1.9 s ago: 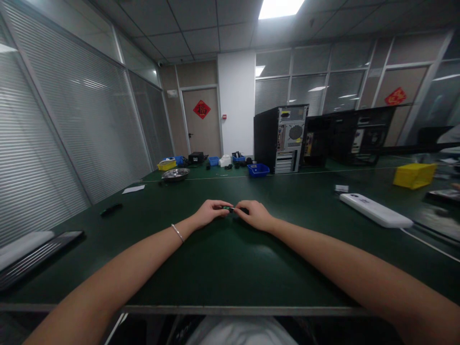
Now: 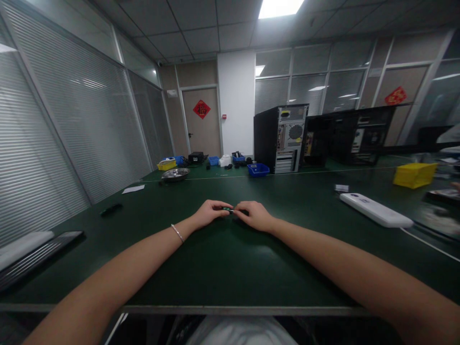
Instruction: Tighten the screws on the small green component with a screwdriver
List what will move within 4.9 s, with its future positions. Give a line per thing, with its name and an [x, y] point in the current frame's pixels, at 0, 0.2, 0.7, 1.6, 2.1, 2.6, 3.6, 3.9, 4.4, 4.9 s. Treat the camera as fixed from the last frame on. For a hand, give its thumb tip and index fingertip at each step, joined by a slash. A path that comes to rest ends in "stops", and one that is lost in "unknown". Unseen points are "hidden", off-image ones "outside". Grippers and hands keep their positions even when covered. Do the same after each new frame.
left hand: [229, 214]/[234, 208] [229, 214]/[233, 208] [229, 213]/[233, 207] [228, 213]/[233, 206] [229, 213]/[233, 206] [229, 213]/[233, 207] [229, 213]/[233, 207] [229, 214]/[233, 207] [228, 212]/[231, 205] [224, 211]/[225, 199]

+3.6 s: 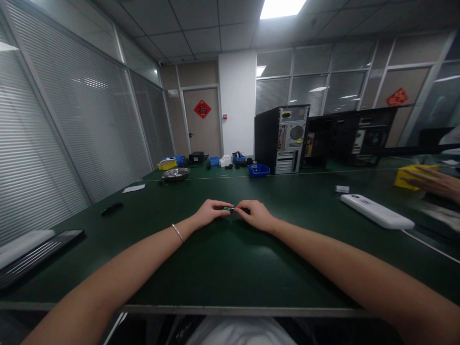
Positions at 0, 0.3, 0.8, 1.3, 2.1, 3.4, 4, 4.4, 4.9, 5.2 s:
small green and black component: [228, 209] [228, 209] [225, 207] [222, 204] [226, 205] [229, 210] [230, 211] [229, 210] [228, 214] [230, 221]
left hand: [229, 214]/[233, 207] [229, 214]/[233, 207] [229, 212]/[232, 205] [225, 211]/[225, 200] [224, 209]/[232, 203] [229, 211]/[235, 207] [229, 212]/[234, 208] [228, 209]/[233, 206] [229, 209]/[229, 208] [231, 217]/[233, 217]

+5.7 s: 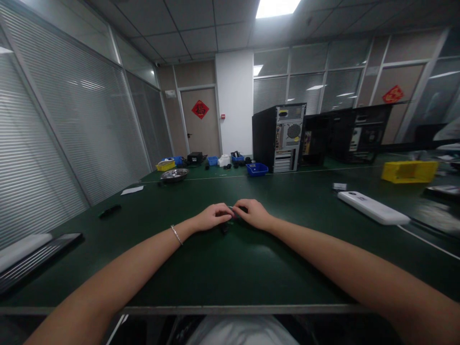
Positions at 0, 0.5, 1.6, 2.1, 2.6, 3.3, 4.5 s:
small green and black component: [223, 229] [218, 224] [229, 213] stops
left hand: [231, 218]/[235, 218] [225, 238]/[221, 224] [227, 222]/[233, 208] [228, 221]/[233, 208] [228, 220]/[234, 207] [229, 218]/[235, 206] [230, 215]/[235, 207]
right hand: [235, 210]/[234, 213] [237, 225]/[230, 220] [235, 206]/[232, 206] [233, 207]/[233, 205] [234, 209]/[231, 206] stops

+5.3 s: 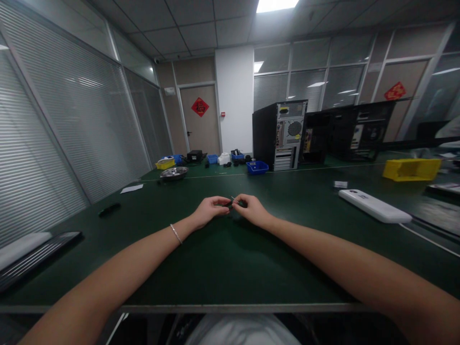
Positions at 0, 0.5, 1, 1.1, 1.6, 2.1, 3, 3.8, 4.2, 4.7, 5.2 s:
left hand: [229, 211]/[230, 202] [229, 210]/[230, 201] [228, 207]/[230, 201] [228, 208]/[230, 201] [229, 208]/[230, 200] [229, 207]/[230, 201] [229, 209]/[232, 201] [223, 201]/[224, 196] [226, 209]/[229, 200] stops

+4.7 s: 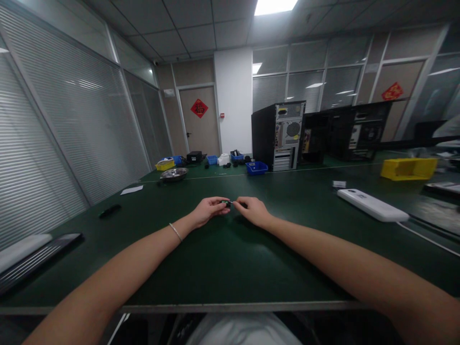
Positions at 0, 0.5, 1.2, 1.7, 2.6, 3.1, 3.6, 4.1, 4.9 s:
left hand: [226, 206]/[229, 200] [226, 206]/[230, 201] [226, 208]/[229, 204] [226, 208]/[230, 205] [225, 204]/[220, 199] [222, 200]/[224, 194] [224, 204]/[228, 198] [227, 208]/[231, 202] [229, 210]/[233, 204]

